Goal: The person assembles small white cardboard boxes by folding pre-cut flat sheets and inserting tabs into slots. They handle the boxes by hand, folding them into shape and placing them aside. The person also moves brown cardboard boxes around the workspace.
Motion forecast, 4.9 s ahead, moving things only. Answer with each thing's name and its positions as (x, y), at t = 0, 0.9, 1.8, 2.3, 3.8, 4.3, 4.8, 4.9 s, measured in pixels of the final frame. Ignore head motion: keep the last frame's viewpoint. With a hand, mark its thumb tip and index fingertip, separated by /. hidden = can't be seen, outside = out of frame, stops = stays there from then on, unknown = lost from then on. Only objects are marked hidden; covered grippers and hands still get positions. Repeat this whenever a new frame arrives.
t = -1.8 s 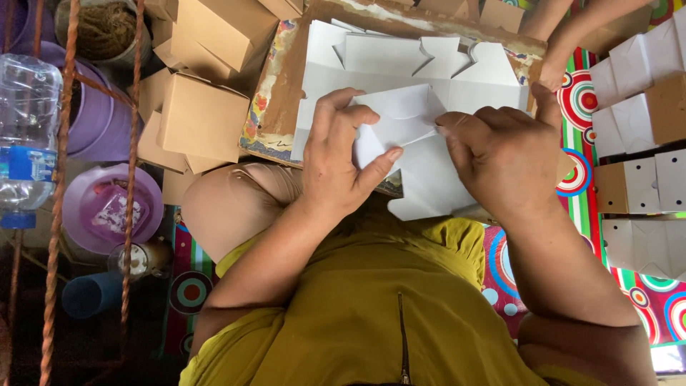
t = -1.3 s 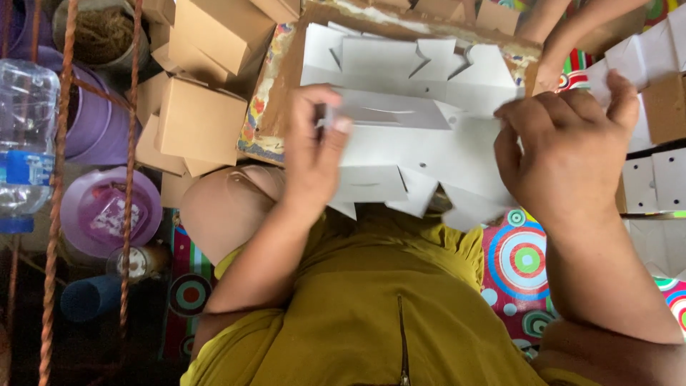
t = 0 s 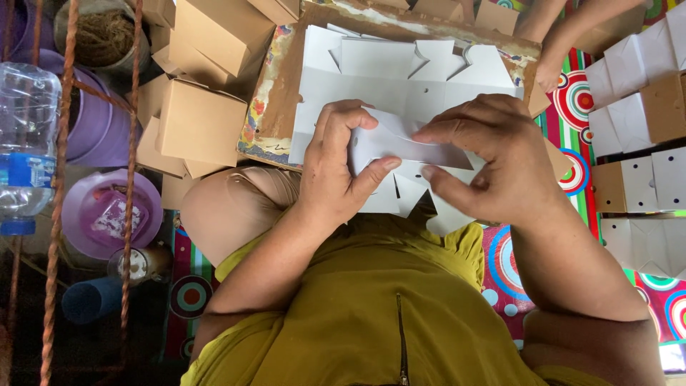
white cardboard box: (413, 163) (436, 144) (451, 83) (409, 110) (402, 97) stops
left hand: (394, 156)/(369, 124) (316, 111)/(325, 107) (300, 52)/(303, 40) (305, 86)/(300, 30) outside unknown
right hand: (428, 166)/(417, 140) (567, 134)/(648, 60) (587, 104)/(582, 93) (512, 131)/(523, 156) (416, 177)/(432, 112) (417, 187)/(433, 116) stops

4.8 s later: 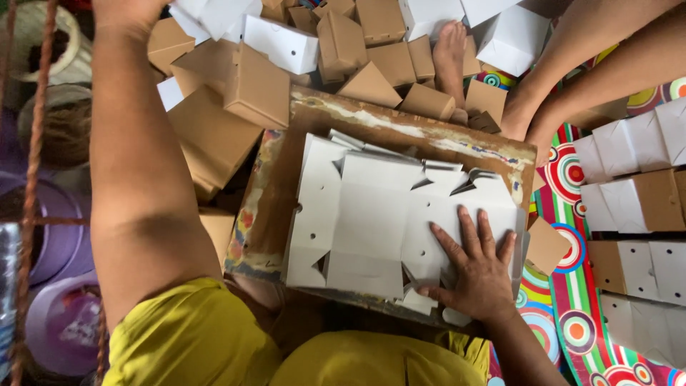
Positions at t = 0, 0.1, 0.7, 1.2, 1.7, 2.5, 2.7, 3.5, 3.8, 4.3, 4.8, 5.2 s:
white cardboard box: (221, 19) (221, 18) (456, 308) (395, 350) outside (406, 379) (412, 365) (422, 349) (419, 345) (424, 371) (415, 307) (437, 328)
right hand: (420, 294)/(434, 225) (422, 293)/(434, 227) (469, 351)/(525, 316) outside outside/(454, 299) outside outside/(524, 362) outside/(509, 283) (473, 364)/(455, 265) outside/(494, 286) (510, 360)/(519, 310) (542, 318)/(538, 301)

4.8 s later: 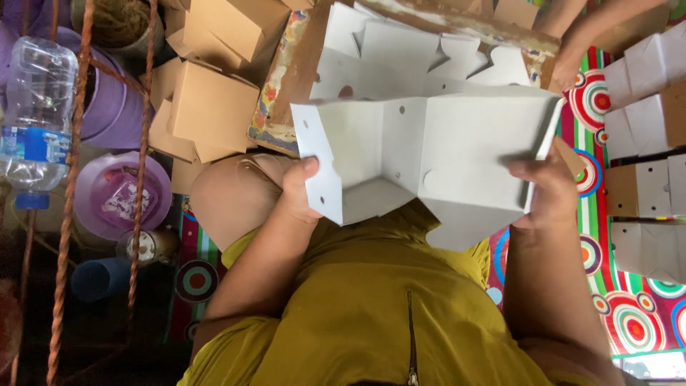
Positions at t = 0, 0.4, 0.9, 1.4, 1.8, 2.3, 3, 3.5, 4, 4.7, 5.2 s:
white cardboard box: (423, 159) (442, 152) (443, 156) (442, 152) (440, 156) (454, 160) (451, 94) (442, 110) (437, 111) (431, 116) (432, 109)
left hand: (316, 161)/(331, 159) (337, 127)/(341, 86) (360, 130)/(352, 104) (365, 138)/(374, 109) (372, 142)/(386, 125) (373, 114)/(379, 106) (331, 63)/(345, 58) (411, 124)/(406, 103) (382, 111)/(380, 109) (339, 81)/(345, 83) (316, 106)/(317, 107)
right hand: (507, 197)/(522, 154) (544, 156)/(542, 139) (535, 138)/(548, 134) (459, 151)/(461, 141) (444, 139)/(427, 142) (488, 123)/(486, 118) (454, 152)/(449, 144) (459, 140)/(456, 146) (535, 119)/(527, 111) (468, 140)/(465, 132) (425, 166)/(422, 137)

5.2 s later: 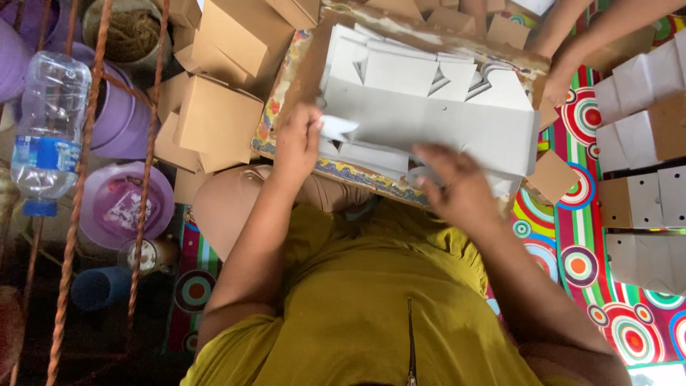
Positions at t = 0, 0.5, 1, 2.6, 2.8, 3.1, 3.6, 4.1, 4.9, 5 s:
white cardboard box: (427, 123) (423, 124) (411, 120) (415, 115) stops
white cardboard box: hidden hidden hidden hidden outside outside (411, 120) (403, 130) (414, 133) (407, 130)
left hand: (316, 120)/(317, 121) (355, 107)/(371, 101) (366, 171)/(371, 130) unknown
right hand: (421, 177)/(417, 150) (496, 117)/(493, 98) (420, 186)/(442, 120) (428, 195)/(448, 123) (430, 189)/(447, 122) (457, 161)/(459, 112) (424, 167)/(476, 97) (403, 187)/(458, 124) (515, 161)/(524, 116) (508, 165)/(516, 118)

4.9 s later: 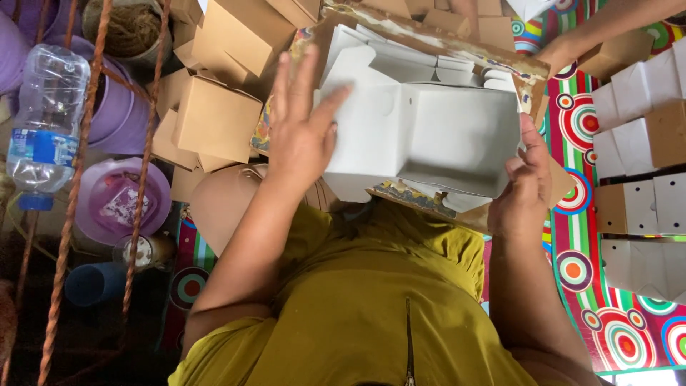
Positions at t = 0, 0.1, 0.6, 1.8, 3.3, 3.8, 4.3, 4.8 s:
white cardboard box: (413, 134) (406, 131) (394, 159) (396, 187) (394, 157) (424, 128) (446, 178) (432, 186)
left hand: (328, 119)/(351, 88) (333, 127)/(350, 102) (393, 138)/(380, 89) (385, 141)/(397, 126) (364, 99)/(371, 78) (371, 97)/(368, 77) (418, 160)/(426, 104) (384, 136)/(394, 130)
right hand: (512, 165)/(522, 121) (506, 168)/(514, 122) (465, 198)/(482, 140) (461, 145)/(453, 130) (559, 124)/(568, 101) (463, 145)/(521, 74) (440, 178)/(447, 110) (436, 183)/(453, 144)

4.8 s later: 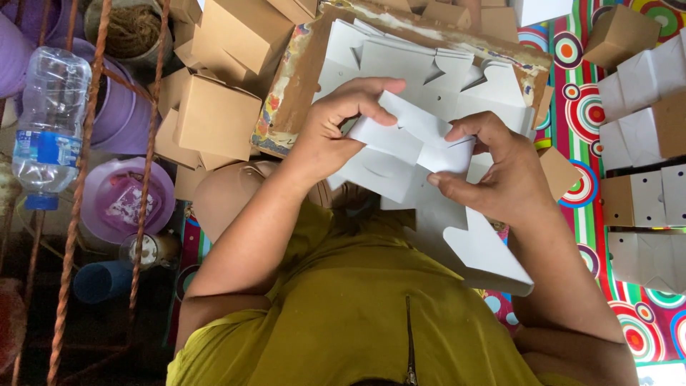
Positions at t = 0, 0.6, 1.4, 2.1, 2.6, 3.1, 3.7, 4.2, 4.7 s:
white cardboard box: (431, 180) (424, 188) (437, 184) (428, 188) (418, 177) (451, 112) (427, 116) (416, 114) (416, 120)
left hand: (382, 130)/(392, 125) (358, 142)/(394, 135) (370, 110)/(380, 105) (395, 146)/(400, 146) (347, 94)/(349, 94) (320, 32)/(319, 29) (377, 138)/(394, 92) (389, 161)/(384, 99) (381, 141)/(374, 98)
right hand: (435, 178)/(452, 138) (432, 171)/(438, 165) (475, 159)/(478, 162) (432, 163)/(424, 133) (521, 93)/(474, 107) (567, 114)/(582, 98) (542, 117)/(545, 99) (429, 161)/(450, 112) (432, 155)/(449, 111)

